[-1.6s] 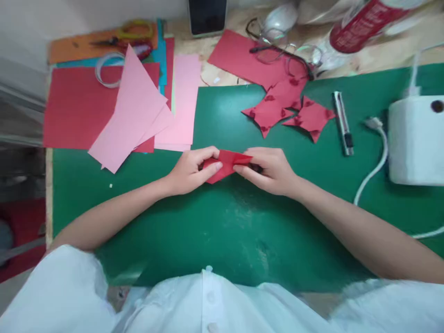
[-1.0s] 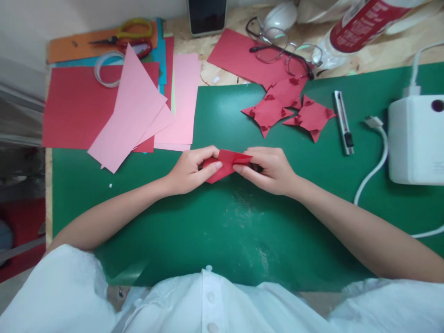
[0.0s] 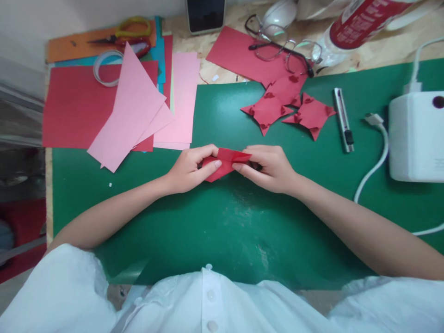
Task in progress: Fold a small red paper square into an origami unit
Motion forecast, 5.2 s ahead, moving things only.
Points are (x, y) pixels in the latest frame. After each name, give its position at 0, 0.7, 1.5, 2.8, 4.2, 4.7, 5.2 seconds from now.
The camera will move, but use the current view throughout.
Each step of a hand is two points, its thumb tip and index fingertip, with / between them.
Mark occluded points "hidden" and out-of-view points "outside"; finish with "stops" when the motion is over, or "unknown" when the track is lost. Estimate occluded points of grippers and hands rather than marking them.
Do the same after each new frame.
right hand: (232, 163)/(234, 168) (232, 163)/(234, 168) (236, 162)/(241, 172) (236, 159)/(246, 174) (239, 150)/(251, 170) (237, 152)/(249, 169) (232, 167)/(231, 163)

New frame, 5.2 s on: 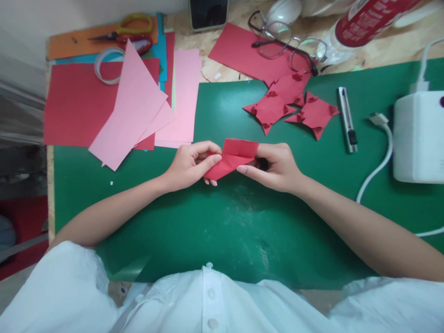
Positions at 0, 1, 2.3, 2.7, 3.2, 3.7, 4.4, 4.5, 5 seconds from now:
small folded red paper: (231, 158) (229, 157) (230, 154) stops
left hand: (229, 156)/(221, 160) (218, 153)/(219, 161) (217, 155)/(221, 155) (217, 153)/(220, 155) (219, 148)/(219, 148) (226, 151)/(222, 158) (224, 153)/(220, 161) (223, 154)/(220, 160) (224, 157)/(226, 158)
right hand: (234, 167)/(233, 162) (235, 165)/(244, 163) (235, 159)/(256, 140) (236, 154)/(260, 136) (225, 152)/(227, 149) (224, 154)/(236, 158) (238, 143)/(237, 156) (239, 144)/(238, 156) (237, 145)/(244, 158)

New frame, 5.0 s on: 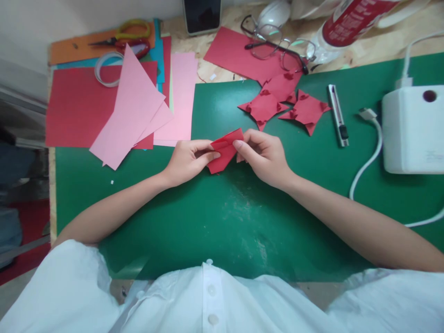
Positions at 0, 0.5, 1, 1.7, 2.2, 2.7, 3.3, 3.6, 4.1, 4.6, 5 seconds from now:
small folded red paper: (225, 149) (225, 149) (224, 150) (215, 138) (225, 162) (228, 162) (227, 164) (226, 163) (226, 160) (232, 153) (232, 151)
left hand: (221, 154)/(224, 155) (224, 153)/(225, 156) (227, 152)/(226, 150) (221, 147)/(215, 139) (217, 152)/(221, 138) (219, 160)/(226, 149) (220, 154)/(224, 157) (221, 157)/(224, 160) (221, 162)/(225, 146) (210, 174)/(233, 166) (228, 173)/(223, 160)
right hand: (232, 141)/(240, 154) (224, 150)/(235, 158) (220, 160)/(226, 164) (228, 145)/(239, 155) (234, 145)/(247, 160) (240, 142)/(252, 158) (243, 168)/(230, 161) (222, 165)/(226, 159) (227, 153)/(220, 156) (233, 145)/(229, 150) (234, 145)/(233, 151)

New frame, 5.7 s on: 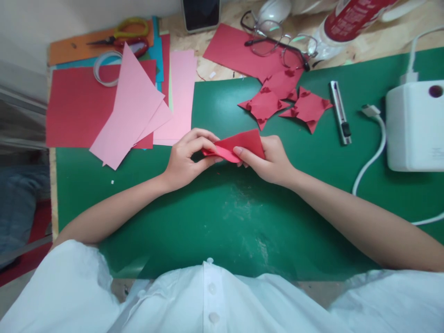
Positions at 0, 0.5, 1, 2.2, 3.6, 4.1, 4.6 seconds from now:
small folded red paper: (234, 148) (234, 149) (232, 155) (230, 147) (224, 143) (225, 145) (225, 150)
left hand: (223, 156)/(218, 154) (221, 153)/(214, 154) (223, 161)/(213, 166) (220, 163)/(225, 156) (216, 148)/(221, 140) (217, 150)/(222, 141) (217, 152)/(226, 147)
right hand: (231, 148)/(238, 160) (231, 153)/(237, 165) (234, 150)/(241, 162) (238, 137)/(239, 133) (236, 142)/(246, 139) (237, 148)/(231, 128) (232, 159)/(220, 133)

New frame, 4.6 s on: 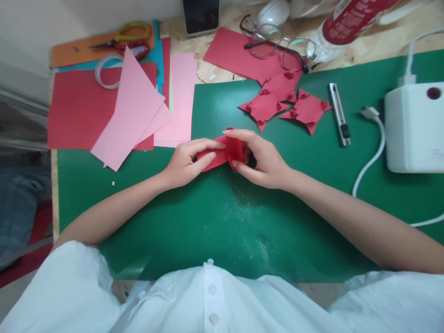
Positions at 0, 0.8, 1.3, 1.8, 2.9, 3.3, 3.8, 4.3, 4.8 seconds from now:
small folded red paper: (225, 152) (224, 166) (227, 177) (231, 178) (227, 176) (225, 179) stops
left hand: (217, 153)/(226, 149) (213, 162)/(225, 144) (223, 170)/(231, 169) (220, 164)/(227, 167) (223, 162)/(224, 164) (220, 163)/(223, 167) (223, 165)/(225, 168) (225, 166)/(223, 170) (224, 162)/(221, 167)
right hand: (232, 161)/(220, 135) (231, 163)/(209, 159) (228, 172)/(217, 177) (227, 179)/(222, 178) (226, 160)/(229, 163) (226, 162)/(228, 167) (223, 170)/(241, 170) (222, 175)/(234, 172) (223, 169)/(233, 169)

